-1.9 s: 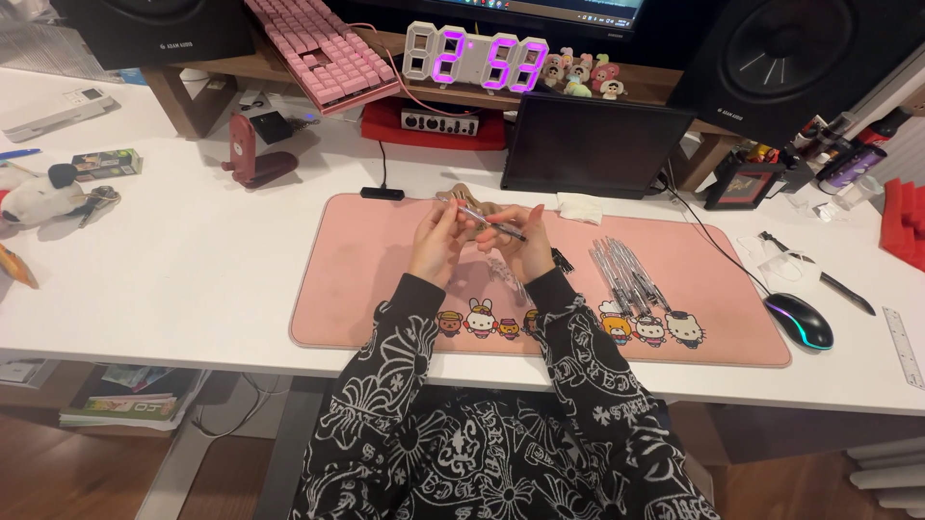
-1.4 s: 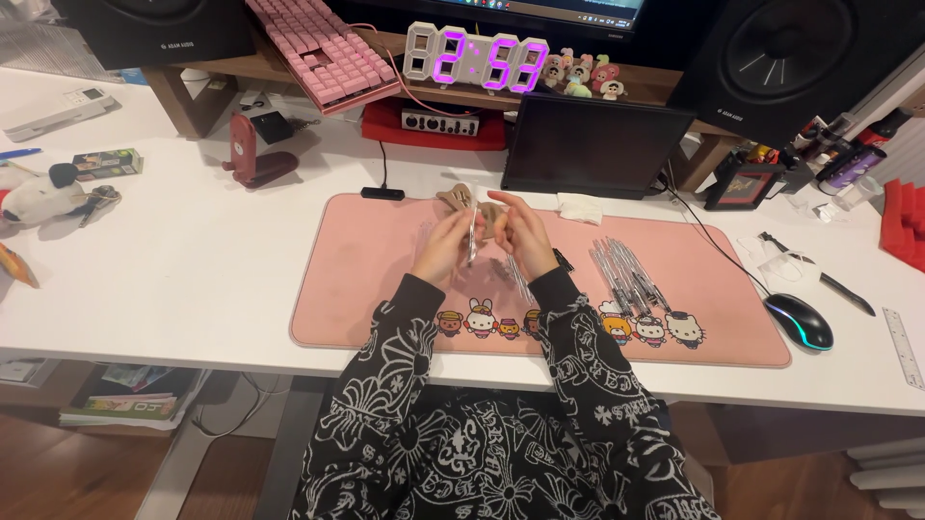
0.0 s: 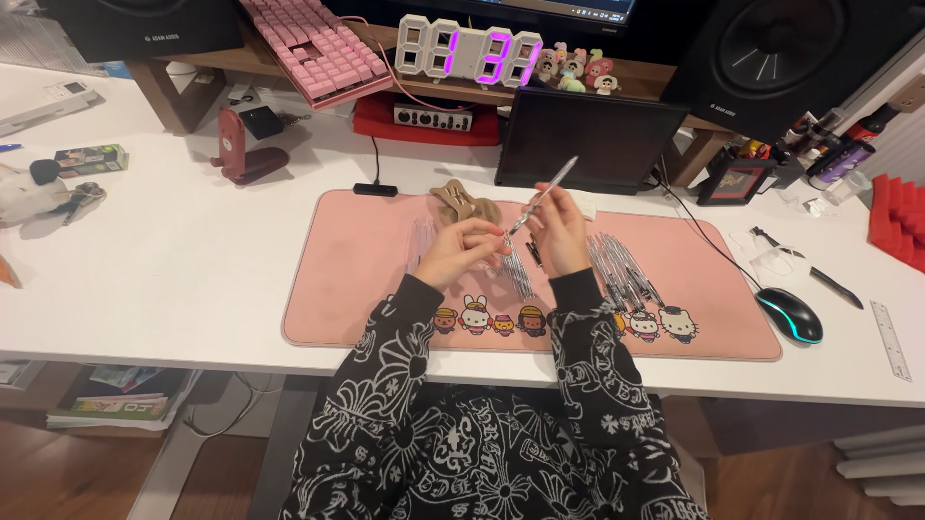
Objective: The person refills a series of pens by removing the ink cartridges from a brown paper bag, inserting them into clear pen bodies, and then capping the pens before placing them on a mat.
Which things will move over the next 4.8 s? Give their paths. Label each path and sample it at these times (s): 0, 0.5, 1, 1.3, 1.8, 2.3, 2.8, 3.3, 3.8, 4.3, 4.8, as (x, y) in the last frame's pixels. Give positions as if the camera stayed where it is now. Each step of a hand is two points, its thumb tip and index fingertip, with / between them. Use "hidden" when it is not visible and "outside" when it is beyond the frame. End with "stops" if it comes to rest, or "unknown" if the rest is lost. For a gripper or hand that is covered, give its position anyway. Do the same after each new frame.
assembled clear pen with black tip: (541, 198) (607, 254) hidden hidden hidden hidden hidden hidden hidden hidden hidden
small brown bag: (462, 202) (462, 202) (462, 202) (462, 207) (454, 220) (483, 201) (501, 204) (486, 199) (481, 201) (481, 202) (491, 201)
clear pen barrel: hidden hidden hidden hidden hidden (410, 234) (470, 195) (472, 194) (485, 203) (495, 192) (499, 209)
left hand: (502, 245)/(504, 234) (417, 229)/(416, 230) (403, 258)/(394, 263) (403, 258)/(389, 259) (402, 260)/(388, 257) (411, 229)/(403, 232) (469, 211)/(468, 215) (471, 219)/(467, 217) (483, 225)/(472, 220) (480, 231)/(469, 226) (485, 229)/(482, 222)
right hand: (540, 196)/(538, 183) (606, 260)/(615, 251) (571, 250)/(582, 239) (463, 216)/(474, 193) (463, 194)/(453, 167) (501, 183)/(501, 166) (522, 187)/(490, 186) (478, 202)/(478, 185) (481, 205)/(477, 203) (479, 204)/(474, 207) (507, 190)/(498, 197)

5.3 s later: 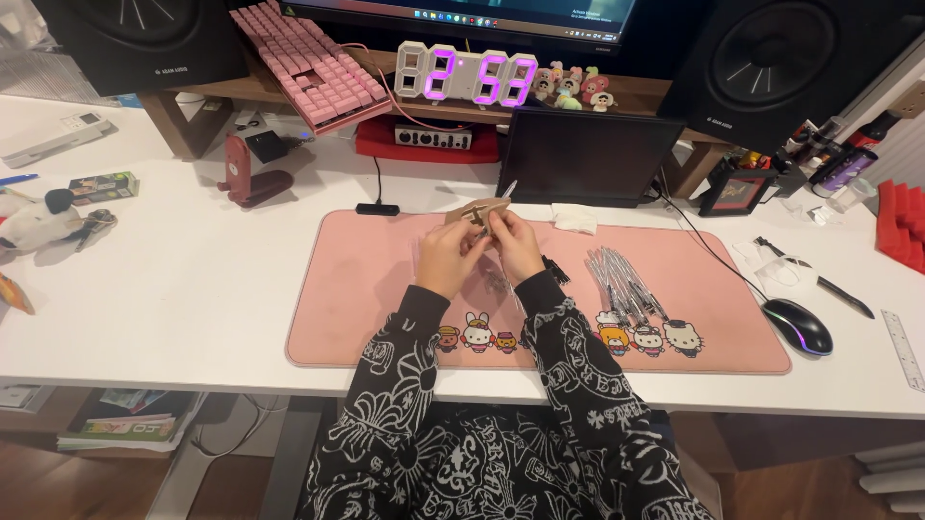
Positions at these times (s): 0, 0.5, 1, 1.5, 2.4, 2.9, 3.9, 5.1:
small brown bag: (478, 215) (480, 211) (489, 210) (480, 216) (497, 215) (496, 215) (491, 218) (484, 223)
clear pen barrel: (496, 205) (499, 204) (496, 222) (491, 213) (489, 235) (487, 233) (470, 220) (454, 210)
left hand: (485, 239)/(480, 232) (481, 231)/(478, 229) (482, 233)/(479, 237) (478, 234)/(475, 233) (484, 241)/(484, 244) (478, 236)/(479, 242) (469, 221)/(468, 217) (445, 207)/(449, 208)
right hand: (486, 209)/(479, 210) (493, 209)/(485, 210) (509, 203)/(501, 204) (486, 215)/(479, 218) (519, 202)/(516, 199) (519, 202)/(516, 197) (508, 204)/(503, 200) (501, 204)/(494, 205)

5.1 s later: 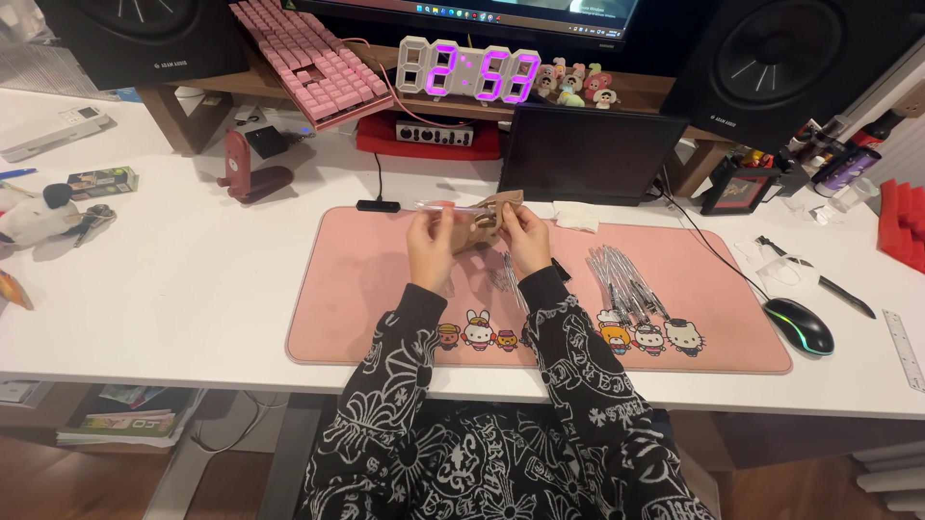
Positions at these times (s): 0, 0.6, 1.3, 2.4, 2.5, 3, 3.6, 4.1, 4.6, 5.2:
clear pen barrel: (455, 208) (485, 232) stops
left hand: (446, 205)/(451, 206) (493, 240)/(483, 241) (486, 233)/(489, 242) (486, 242)/(480, 245) (487, 243)/(480, 245) (485, 242)/(480, 245) (482, 243)/(479, 247) (483, 241)/(477, 245) (485, 242)/(481, 249) (484, 241)/(483, 250)

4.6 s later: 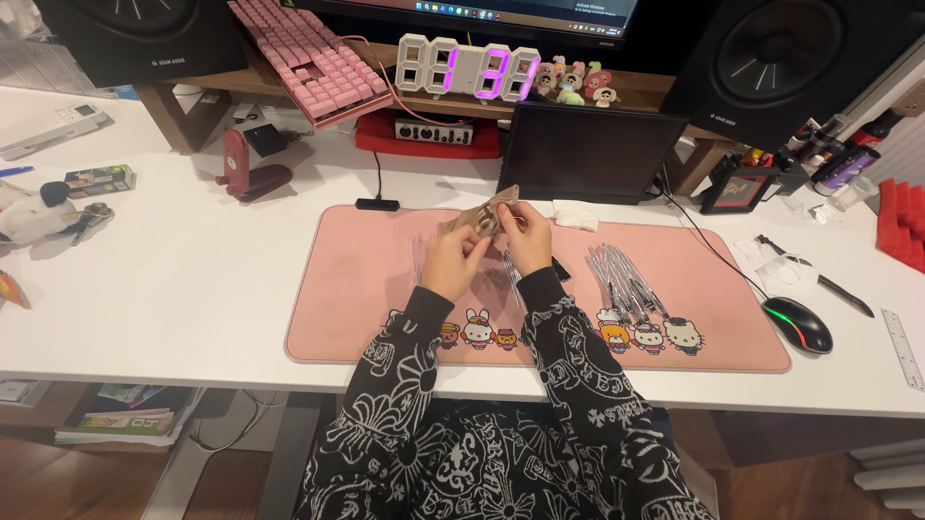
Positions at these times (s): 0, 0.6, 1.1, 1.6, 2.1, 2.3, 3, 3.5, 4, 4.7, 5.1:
small brown bag: (488, 214) (488, 216) (492, 214) (489, 218) (470, 219) stops
clear pen barrel: (481, 227) (482, 229) (485, 223) (468, 210) (449, 205) (436, 206) (443, 211) (443, 212) (439, 211) (453, 207) (453, 209)
left hand: (485, 240)/(481, 247) (484, 239)/(483, 249) (483, 235)/(479, 241) (459, 223)/(465, 215) (444, 203)/(442, 202) (429, 198)/(430, 195) (433, 200)/(433, 198) (434, 200)/(433, 197) (427, 199)/(430, 196) (436, 202)/(437, 198) (447, 205)/(447, 202)
right hand: (500, 204)/(499, 206) (501, 207)/(500, 212) (509, 201)/(504, 206) (515, 203)/(514, 199) (529, 202)/(531, 193) (505, 225)/(507, 219) (483, 288)/(493, 282) (485, 286)/(491, 282) (489, 281)/(489, 275) (524, 216)/(522, 207) (521, 216)/(518, 209)

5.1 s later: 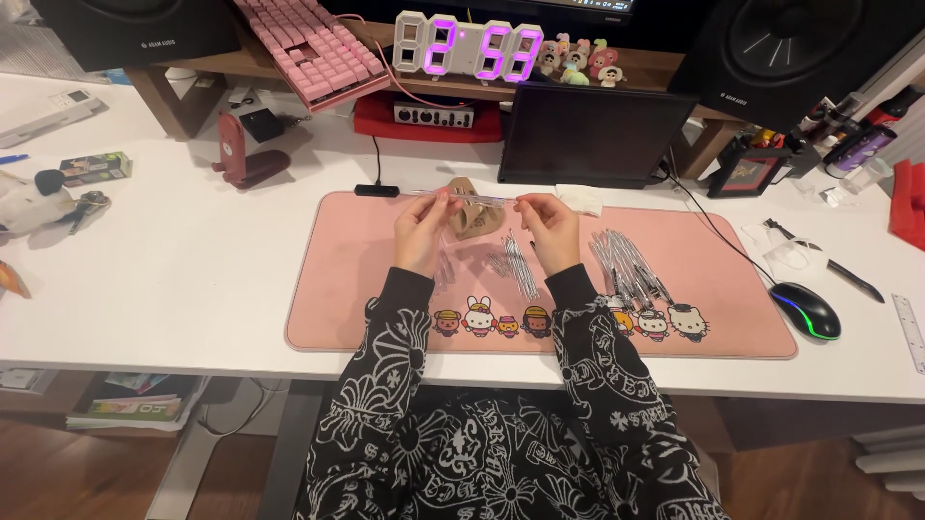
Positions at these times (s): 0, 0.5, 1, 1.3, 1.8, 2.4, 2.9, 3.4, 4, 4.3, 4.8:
clear pen barrel: (452, 196) (460, 199) (483, 209) (504, 222) (506, 225) (507, 226) (507, 227) (509, 229) (494, 271) (490, 290) (491, 301)
thin ink cartridge: (494, 199) (489, 202) (503, 203) (518, 210) (518, 215) (517, 216) (517, 216) (518, 216) hidden hidden hidden
left hand: (446, 193)/(447, 189) (451, 198)/(452, 194) (477, 215)/(471, 203) (496, 231)/(494, 224) (498, 236)/(495, 233) (496, 237)/(496, 235) (501, 238)/(497, 236) (503, 245)/(506, 238) (497, 279)/(499, 272) (483, 294)/(484, 293) (481, 310)/(480, 301)
right hand: (522, 203)/(519, 196) (518, 207)/(516, 198) (533, 199)/(529, 192) (543, 196)/(538, 190) (542, 196)/(537, 191) (542, 195)/(534, 191) (541, 195)/(535, 192) (531, 199)/(528, 193) (520, 245)/(526, 243) stops

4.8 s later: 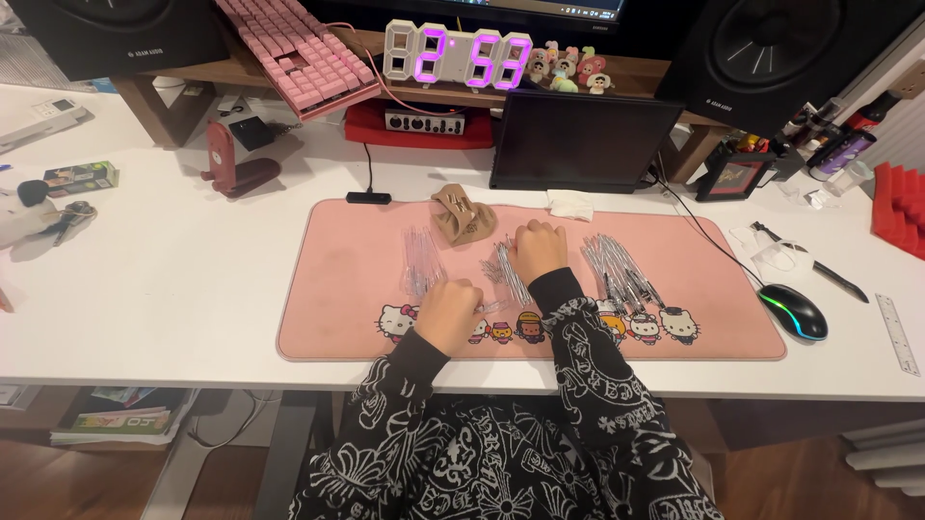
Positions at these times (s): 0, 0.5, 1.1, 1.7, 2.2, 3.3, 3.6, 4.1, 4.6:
thin ink cartridge: hidden hidden (494, 205) (440, 186) (438, 184) hidden hidden (483, 190) (487, 189)
left hand: (476, 317)/(475, 308) (486, 303)/(476, 290) (491, 229)/(494, 225) (437, 205)/(444, 206) (437, 204)/(443, 205) (467, 221)/(472, 215) (470, 226)/(474, 222) (467, 223)/(473, 225) (472, 229)/(479, 231)
right hand: (514, 247)/(521, 248) (511, 234)/(518, 236) (497, 201)/(487, 199) (457, 201)/(467, 182) (456, 190)/(456, 148) (474, 206)/(476, 198) (475, 207)/(471, 206) (477, 205)/(470, 196) (484, 201)/(476, 208)

